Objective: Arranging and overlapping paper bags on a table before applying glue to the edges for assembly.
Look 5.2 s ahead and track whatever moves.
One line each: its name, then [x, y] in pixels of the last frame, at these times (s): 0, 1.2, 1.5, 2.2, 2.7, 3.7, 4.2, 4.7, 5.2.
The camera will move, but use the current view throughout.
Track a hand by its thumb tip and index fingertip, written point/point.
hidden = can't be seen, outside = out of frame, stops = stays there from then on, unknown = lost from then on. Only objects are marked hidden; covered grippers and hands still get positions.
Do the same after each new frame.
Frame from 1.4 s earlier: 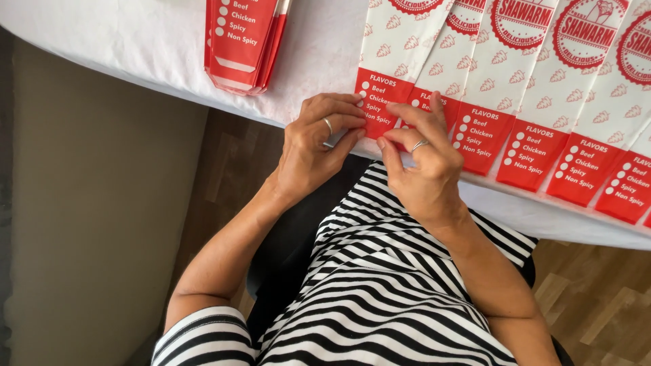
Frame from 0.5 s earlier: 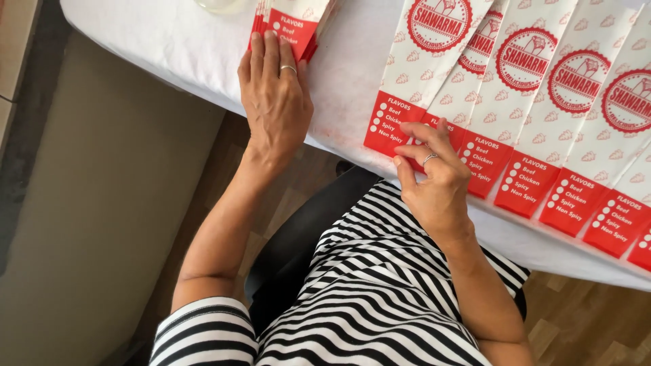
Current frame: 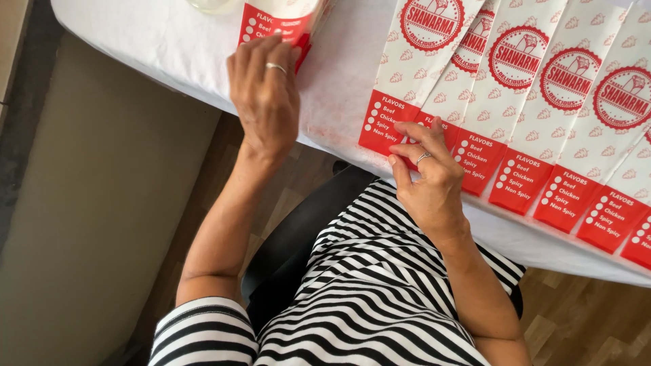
red and white shawarma paper bag: [280, 10] [375, 41] [371, 41] [374, 47] [387, 43] stops
red and white shawarma paper bag: hidden [266, 30] [266, 30] [266, 30] [275, 14] [294, 17] [343, 31] [332, 31] [334, 31]
left hand: [290, 46]/[288, 50] [333, 138]/[335, 121] [326, 135]/[329, 125] [335, 125]/[327, 118] [308, 72]/[256, 24] [282, 62]/[284, 42] [339, 142]/[311, 84] [302, 124]/[298, 92] [289, 112]/[291, 99]
right hand: [393, 151]/[392, 149] [359, 144]/[357, 127] [337, 136]/[348, 129] [343, 131]/[351, 135] [348, 134]/[351, 139] [349, 132]/[352, 136] [347, 134]/[349, 126] [347, 128]/[335, 113] [297, 118]/[304, 117]

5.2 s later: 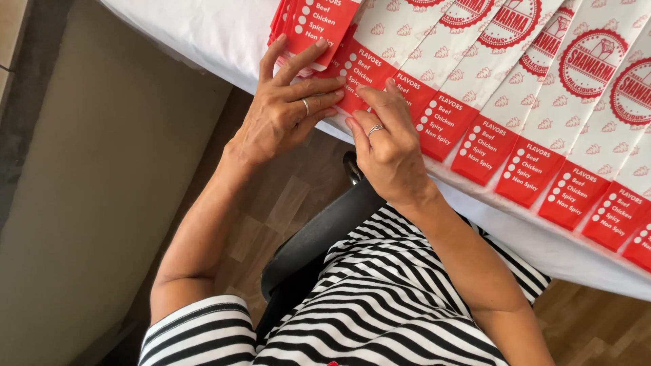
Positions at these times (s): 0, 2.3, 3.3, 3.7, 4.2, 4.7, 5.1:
left hand: [339, 108]/[344, 93] outside outside outside outside outside outside
right hand: [347, 114]/[355, 114] outside outside outside outside outside outside

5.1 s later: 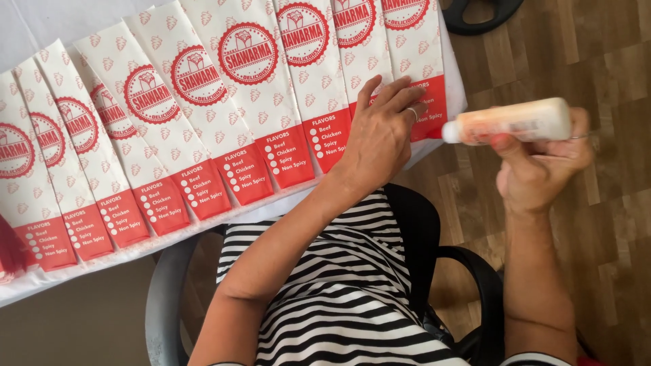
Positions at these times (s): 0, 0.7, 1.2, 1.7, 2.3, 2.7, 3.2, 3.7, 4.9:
glue bottle with red nozzle: [507, 123] [548, 114] [476, 124] [458, 134] [443, 133] [500, 122] [417, 132] [389, 150] [438, 152]
left hand: [401, 118]/[420, 107] [402, 114]/[420, 106] [381, 156]/[376, 134] [385, 161]/[375, 133] [359, 138]/[376, 133] [356, 135]/[368, 128] [337, 172]/[329, 155] [339, 177]/[329, 153] [283, 161]/[294, 157]
right hand: [499, 137]/[541, 125] [541, 121]/[575, 104] [470, 140]/[508, 123] [450, 149]/[488, 128] [437, 148]/[476, 133] [492, 132]/[512, 112] [409, 148]/[445, 128] [381, 164]/[414, 141] [433, 164]/[453, 139]

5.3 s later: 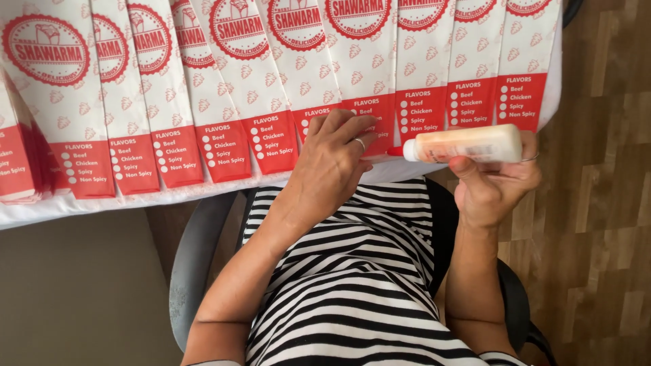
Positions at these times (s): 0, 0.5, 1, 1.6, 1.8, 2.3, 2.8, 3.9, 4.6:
glue bottle with red nozzle: [464, 145] [461, 145] [431, 147] [459, 143] [412, 145] [400, 146] [388, 150] [317, 153] [343, 150]
left hand: [370, 164]/[373, 137] [376, 155]/[375, 137] [356, 139]/[375, 133] [318, 138]/[322, 142] [325, 162]/[320, 149] [325, 171]/[318, 148] [316, 151]/[318, 149] [267, 176]/[263, 155] [264, 161]/[264, 157]
right hand: [459, 159]/[495, 131] [454, 158]/[495, 138] [427, 159]/[461, 146] [454, 152]/[490, 118] [408, 158]/[443, 139] [396, 158]/[431, 133] [382, 161]/[417, 140] [310, 167]/[344, 142] [337, 161]/[373, 138]

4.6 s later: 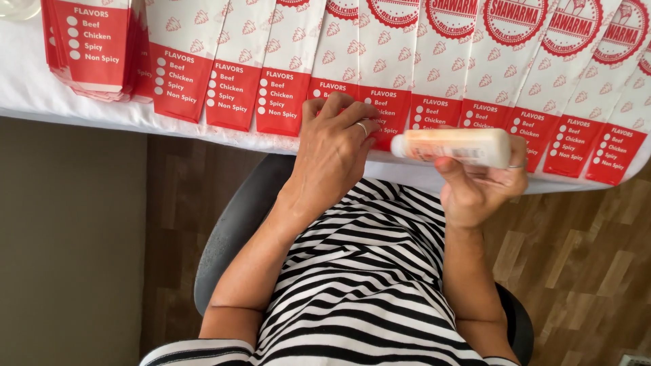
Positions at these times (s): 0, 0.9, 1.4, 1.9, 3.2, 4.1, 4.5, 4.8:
glue bottle with red nozzle: [451, 146] [415, 134] [388, 130] [389, 135] [303, 110] [330, 117] [343, 112] [275, 105]
left hand: [372, 134]/[374, 130] [321, 143]/[321, 120] [321, 145]/[320, 121] [304, 122]/[318, 117] [264, 143]/[255, 110] [240, 110]/[254, 110] [210, 104]/[204, 102] [204, 131]/[204, 108]
right hand: [443, 156]/[487, 144] [407, 149]/[450, 130] [381, 143]/[422, 122] [379, 146]/[421, 127] [295, 126]/[332, 101] [323, 130]/[364, 107] [333, 125]/[379, 108] [266, 121]/[302, 94]

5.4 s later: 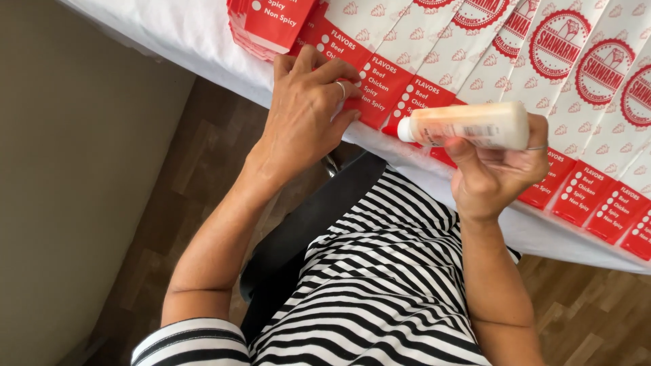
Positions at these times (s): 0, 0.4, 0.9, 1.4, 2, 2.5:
glue bottle with red nozzle: [464, 126] [421, 111] [470, 122] [395, 84] [393, 82] [374, 80]
left hand: [358, 109]/[355, 93] [347, 99]/[358, 94] [301, 66]/[320, 58] [303, 86]/[299, 84] [292, 95]/[302, 70] [289, 92]/[302, 72]
right hand: [453, 137]/[500, 124] [409, 122]/[453, 109] [457, 135]/[506, 124] [383, 97]/[426, 78] [381, 93]/[421, 73] [360, 93]/[403, 74]

